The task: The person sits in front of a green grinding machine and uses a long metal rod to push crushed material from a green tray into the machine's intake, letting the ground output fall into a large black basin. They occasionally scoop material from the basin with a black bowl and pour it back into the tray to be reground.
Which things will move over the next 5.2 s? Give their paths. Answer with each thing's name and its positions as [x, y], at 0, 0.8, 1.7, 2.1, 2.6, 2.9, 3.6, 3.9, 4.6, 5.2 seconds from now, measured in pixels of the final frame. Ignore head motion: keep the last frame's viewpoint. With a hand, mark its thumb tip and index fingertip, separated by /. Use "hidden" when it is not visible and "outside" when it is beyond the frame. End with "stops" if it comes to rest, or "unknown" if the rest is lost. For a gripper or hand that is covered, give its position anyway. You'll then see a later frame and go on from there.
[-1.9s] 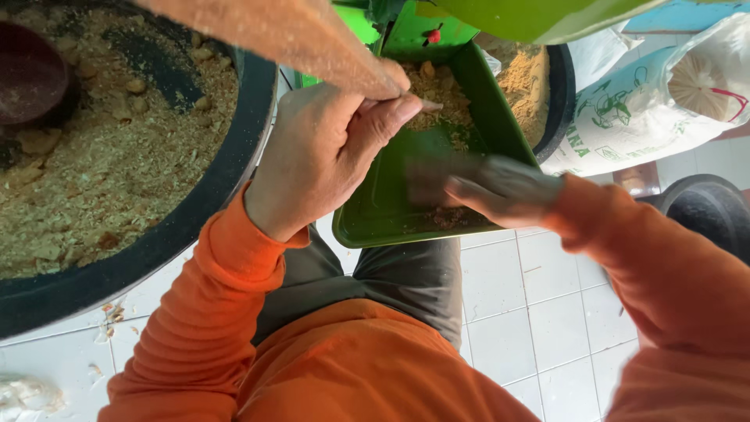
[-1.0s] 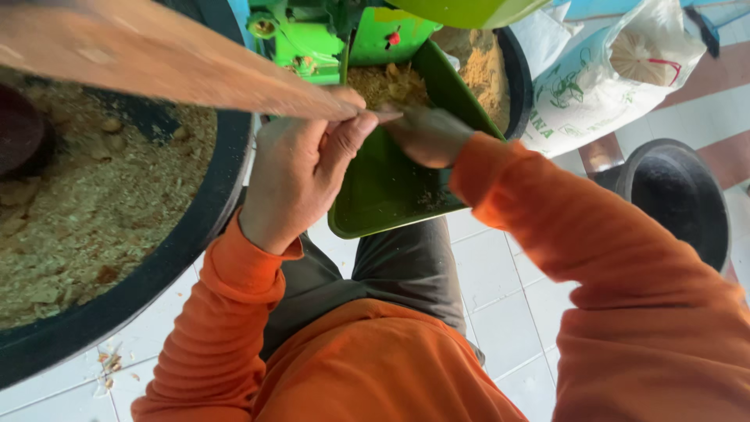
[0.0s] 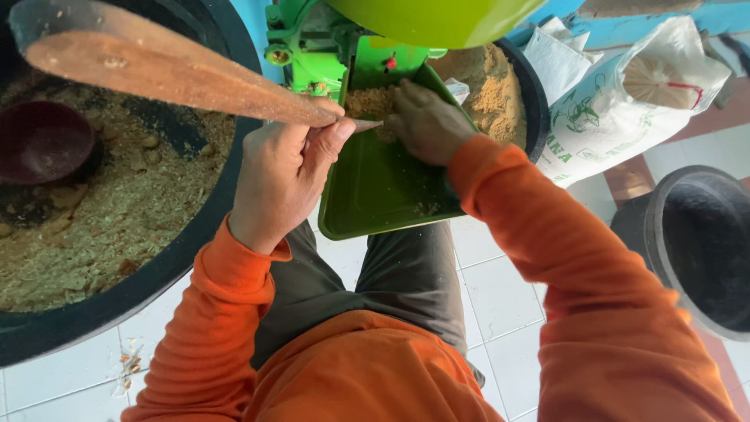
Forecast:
long wooden spatula: [240, 91] [452, 86] [503, 155] [482, 143] [484, 150] [472, 153] [493, 157] [489, 159] [431, 160] [478, 197]
left hand: [349, 125]/[338, 118] [425, 125]/[405, 116] [385, 176]/[379, 158] [382, 180]/[376, 164] [375, 180]/[370, 167] [371, 180]/[368, 165] [369, 177]/[367, 166] [367, 175]/[362, 171] [364, 175]/[361, 174] [368, 182]/[357, 188]
right hand: [377, 119]/[380, 85] [458, 149]/[480, 84] [531, 183]/[575, 184] [519, 175]/[558, 177] [514, 174]/[555, 176] [496, 180]/[534, 181] [523, 181]/[569, 186] [540, 195]/[580, 201] [446, 196]/[483, 199] [513, 233]/[562, 229]

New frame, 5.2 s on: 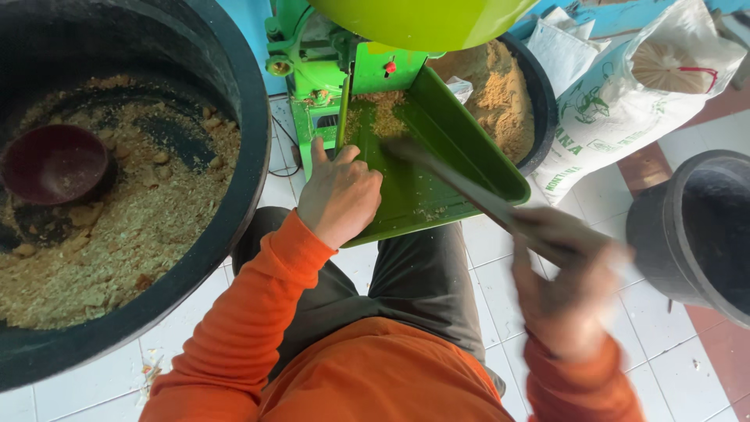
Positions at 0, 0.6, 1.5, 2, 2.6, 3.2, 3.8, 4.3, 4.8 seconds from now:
long wooden spatula: [483, 200] [429, 151] [448, 139] [440, 155] [438, 146] [446, 152] [460, 165] [456, 168] [440, 159]
left hand: [372, 189]/[362, 196] [375, 200]/[363, 207] [375, 201]/[372, 195] [374, 201]/[372, 196] [370, 202]/[368, 195] stops
right hand: [521, 235]/[570, 231] [457, 197]/[477, 191] [467, 166]/[480, 158] [465, 192]/[467, 176] [459, 183]/[457, 164] [467, 186]/[466, 169] [497, 212]/[496, 191] [497, 222]/[497, 201] [476, 208]/[474, 188]

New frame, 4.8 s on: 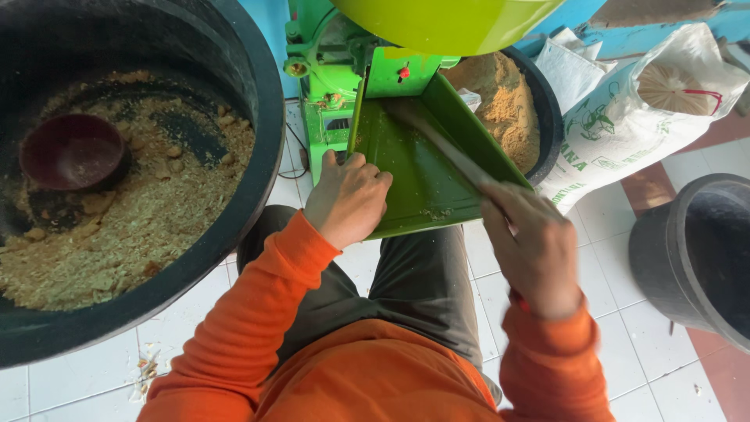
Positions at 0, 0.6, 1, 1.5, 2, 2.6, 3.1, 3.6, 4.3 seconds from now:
long wooden spatula: [452, 155] [426, 156] [488, 196] [442, 166] [467, 168] [488, 187] outside hidden hidden
left hand: [375, 198]/[374, 194] [371, 197]/[373, 194] [374, 194]/[370, 194] [370, 194]/[367, 195] [378, 183]/[382, 171] [263, 168]/[241, 136] [128, 230]/[99, 217] outside outside
right hand: [484, 203]/[484, 184] [440, 187]/[437, 166] [537, 252]/[537, 228] [478, 213]/[475, 190] [524, 216]/[522, 194] [571, 227]/[557, 212] [724, 188]/[734, 170] [275, 175]/[243, 134] [1, 164]/[4, 131]

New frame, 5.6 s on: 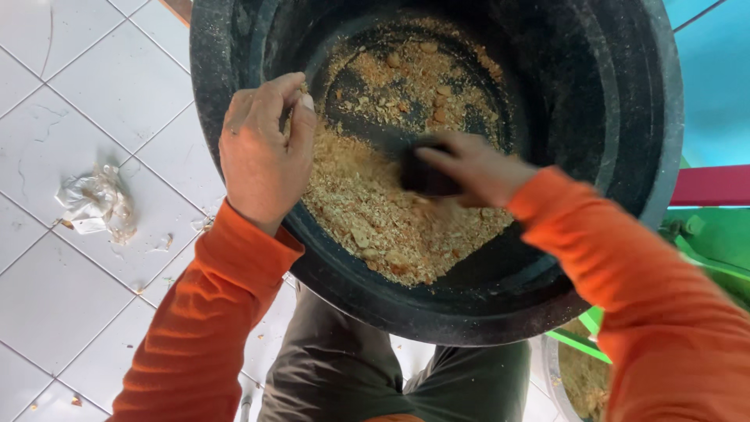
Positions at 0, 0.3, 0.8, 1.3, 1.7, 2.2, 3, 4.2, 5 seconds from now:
black bowl with maroon interior: [431, 169] [389, 66] [471, 190] [449, 47] [488, 189] [470, 115] [471, 195] [532, 187] outside
left hand: [303, 103]/[298, 80] [300, 98]/[297, 81] [298, 105]/[295, 91] [299, 92]/[296, 83] [284, 108]/[287, 92] [281, 108]/[285, 91] [272, 99]/[278, 81] [287, 126]/[287, 96] outside
right hand: [442, 200]/[408, 144] [411, 86]/[369, 46] [486, 217]/[463, 151] [429, 84]/[407, 27] [472, 224]/[499, 162] [475, 172]/[467, 93] [484, 222]/[449, 179] [622, 216]/[570, 189] outside

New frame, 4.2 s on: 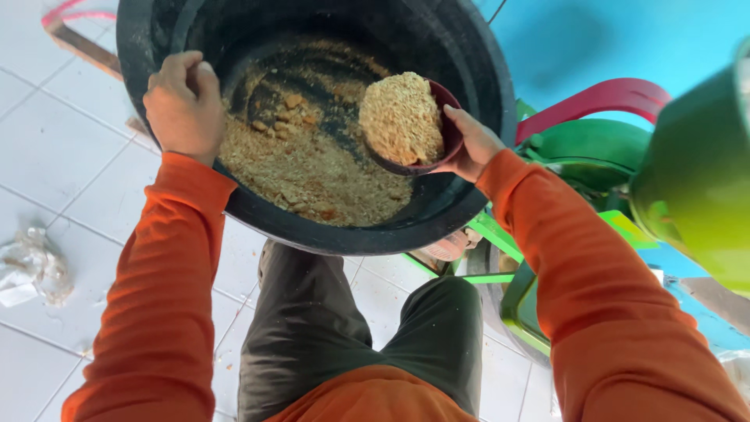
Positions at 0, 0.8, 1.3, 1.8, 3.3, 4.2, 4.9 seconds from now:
black bowl with maroon interior: [412, 127] [569, 256] [599, 285] [585, 272] [512, 213] [333, 135] [363, 109]
left hand: [204, 31]/[200, 14] [556, 256]/[555, 231] [702, 317]/[649, 279] [646, 315]/[688, 287] [605, 239]/[624, 201] [454, 149]/[454, 128] [648, 351]/[664, 343]
right hand: [443, 100]/[419, 102] [715, 317]/[651, 262] [734, 349]/[723, 320] [671, 357]/[741, 340] [705, 358]/outside [650, 317]/[648, 310] [670, 356]/[663, 352]

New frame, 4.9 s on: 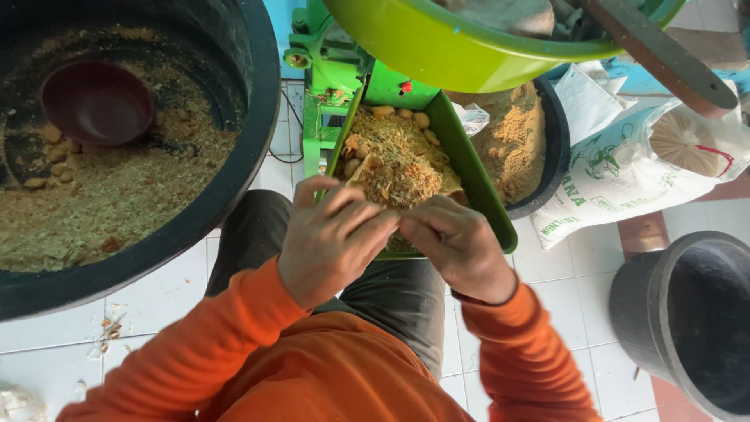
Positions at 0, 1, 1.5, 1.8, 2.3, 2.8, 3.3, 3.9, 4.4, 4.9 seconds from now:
long wooden spatula: [650, 45] [650, 45] [650, 45] [650, 45] [650, 45] [612, 149] [581, 230] [539, 185] [511, 175] [473, 167]
left hand: [389, 231]/[393, 216] [179, 298]/[172, 293] [138, 375]/[116, 388] [146, 367]/[130, 375] [209, 282]/[205, 268] [359, 209]/[351, 187] [354, 185]/[358, 165] [355, 160]/[367, 142] [356, 145]/[366, 141] [363, 150]/[368, 148]
right hand: [405, 226]/[405, 222] [395, 129]/[397, 135] [410, 171]/[406, 162] [305, 241]/[288, 224] [647, 133]/[727, 94] [583, 387]/[598, 373] [674, 299]/[686, 310] [570, 196]/[603, 209] [562, 190]/[591, 199] [525, 199]/[554, 206]

